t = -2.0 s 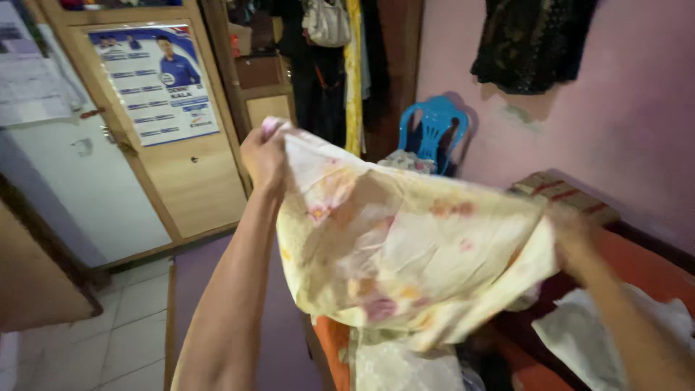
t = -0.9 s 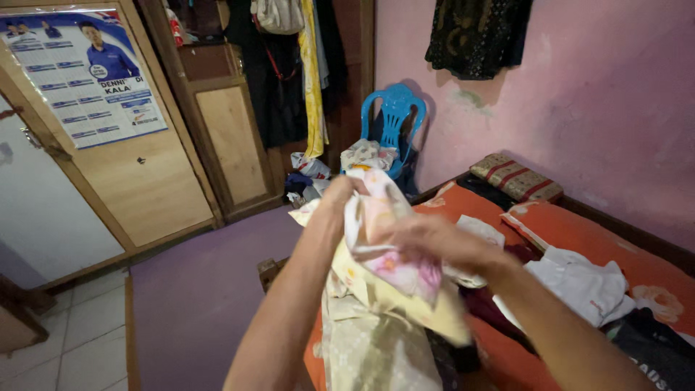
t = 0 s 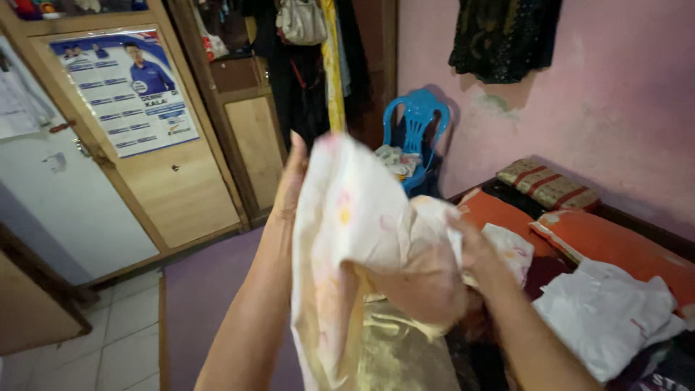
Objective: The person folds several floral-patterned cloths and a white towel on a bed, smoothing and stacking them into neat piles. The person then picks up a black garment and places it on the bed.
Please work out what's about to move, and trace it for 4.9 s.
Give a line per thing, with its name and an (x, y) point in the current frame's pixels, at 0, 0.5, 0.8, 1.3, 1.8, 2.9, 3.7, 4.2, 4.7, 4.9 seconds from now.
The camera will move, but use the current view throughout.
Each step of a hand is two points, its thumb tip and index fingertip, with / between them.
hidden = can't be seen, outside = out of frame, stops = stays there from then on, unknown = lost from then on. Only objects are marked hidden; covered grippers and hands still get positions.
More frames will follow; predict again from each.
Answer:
cream floral cloth: (364, 244) (410, 227) (427, 221) (424, 225) (423, 287) (408, 325) (407, 323) (408, 320) (401, 296) (385, 291)
left hand: (306, 148)/(338, 151) (300, 168)/(301, 150) (314, 178)/(324, 158) (330, 149)/(333, 148) (344, 278)/(342, 281) (346, 315)/(350, 304) (389, 305)/(377, 283) (422, 337)/(414, 312) (377, 271)/(391, 277) (338, 274)/(357, 284)
right hand: (448, 217)/(428, 216) (540, 163)/(530, 159) (552, 160)/(543, 159) (551, 154)/(546, 155) (514, 313)/(506, 314) (471, 332)/(470, 324) (478, 347)/(484, 335) (496, 369)/(493, 369) (407, 275)/(401, 266) (352, 319)/(345, 305)

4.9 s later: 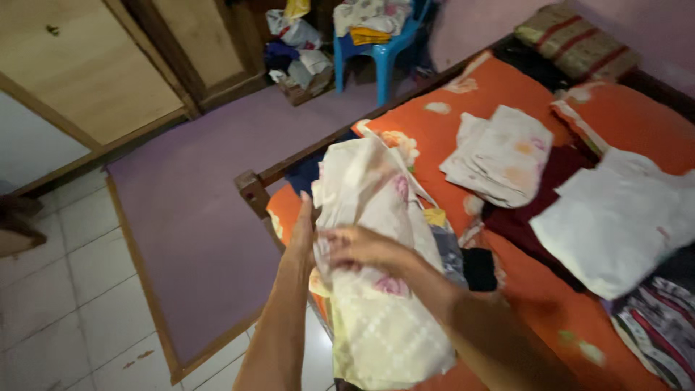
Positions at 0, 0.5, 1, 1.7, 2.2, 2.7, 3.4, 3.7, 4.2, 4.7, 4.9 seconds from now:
cream floral cloth: (371, 217) (358, 227) (361, 222) (357, 221) (359, 194) (365, 191) (353, 177) (355, 139) (362, 178) (355, 182) (355, 182)
left hand: (307, 196)/(333, 204) (329, 237)/(317, 207) (332, 228)/(334, 227) (342, 208)/(345, 219) (330, 203)/(329, 208) (334, 195)/(320, 204) (329, 195)/(330, 204) (330, 163)/(329, 162) (361, 195)/(348, 172) (359, 182)/(341, 160) (360, 178)/(346, 161)
right hand: (328, 260)/(319, 238) (371, 246)/(373, 225) (415, 246)/(396, 235) (409, 246)/(395, 232) (412, 187)/(412, 203) (407, 188)/(416, 194) (394, 185)/(395, 159) (404, 145)/(400, 129) (399, 187)/(393, 166) (485, 175)/(492, 162) (528, 165)/(533, 160)

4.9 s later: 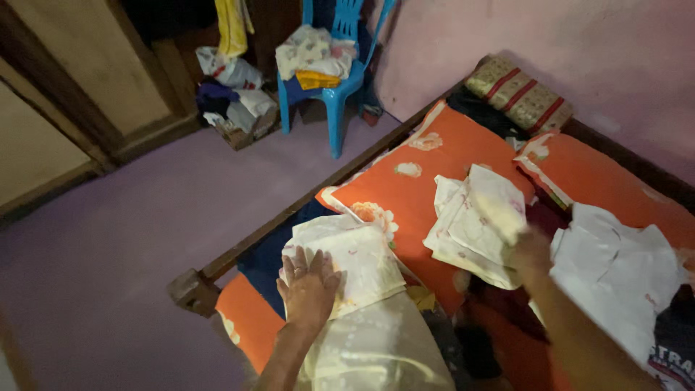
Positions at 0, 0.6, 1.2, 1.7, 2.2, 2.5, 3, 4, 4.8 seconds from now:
cream floral cloth with gathered end: (494, 217) (627, 235) outside outside outside outside outside hidden outside
left hand: (338, 272)/(318, 249) (467, 277)/(419, 214) outside (521, 366)/(476, 317) (336, 256)/(316, 307) (226, 321)/(210, 339) outside outside unknown
right hand: (511, 231)/(515, 224) outside outside unknown

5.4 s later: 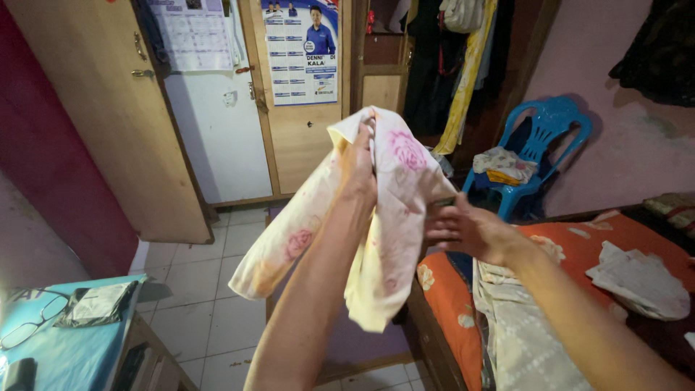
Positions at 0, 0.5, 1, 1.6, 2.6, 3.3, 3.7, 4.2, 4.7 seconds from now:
cream floral cloth with gathered end: (380, 206) (404, 224) (425, 223) (432, 233) (431, 246) (449, 266) (496, 266) (540, 261) (585, 275)
left hand: (363, 125)/(381, 118) (361, 129)/(373, 126) (361, 157)/(354, 141) (358, 160)/(353, 149) (455, 193)/(448, 126) (476, 155)/(477, 163) (462, 147)/(458, 153) (576, 142)/(569, 148) (548, 158)/(547, 167)
right hand: (463, 193)/(433, 216) (458, 176)/(451, 174) (529, 155)/(525, 154) (526, 171)/(543, 137) (471, 161)/(472, 152) (489, 216)/(481, 192) (634, 194)/(623, 197) (593, 249)/(593, 248) (683, 218)/(685, 221)

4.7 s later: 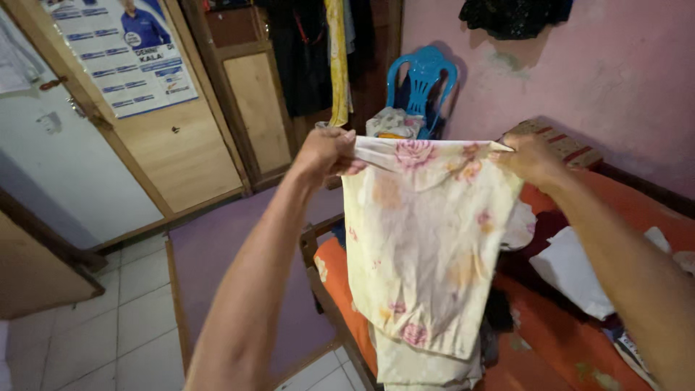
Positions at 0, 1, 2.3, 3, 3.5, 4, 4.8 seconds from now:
cream floral cloth with gathered end: (424, 239) (413, 271) (400, 274) (417, 223) (421, 272) (402, 283) (414, 277)
left hand: (356, 129)/(361, 138) (367, 320)/(370, 322) (427, 310)/(437, 292) (385, 270)/(406, 261) (381, 316)/(405, 291) (350, 319)/(350, 298) (399, 268)/(391, 266)
right hand: (493, 156)/(497, 158) (489, 324)/(485, 326) (440, 248)/(437, 236) (489, 205)/(486, 198) (490, 252)/(491, 247) (420, 249)/(425, 243) (443, 270)/(444, 273)

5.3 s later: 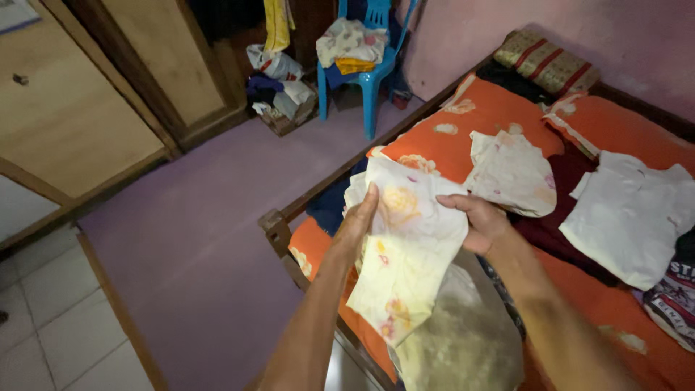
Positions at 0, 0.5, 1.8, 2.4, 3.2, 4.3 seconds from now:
cream floral cloth with gathered end: (407, 241) (458, 253) (436, 249) (431, 265) (429, 204) (384, 210)
left hand: (373, 186)/(393, 202) (397, 176)/(433, 186) (422, 274)/(413, 280) (425, 275)/(391, 282) (380, 183)/(364, 176) (390, 212)/(376, 192)
right hand: (442, 200)/(422, 194) (476, 188)/(450, 187) (455, 259)/(447, 254) (454, 282)/(464, 269) (480, 207)/(432, 168) (395, 212)/(404, 188)

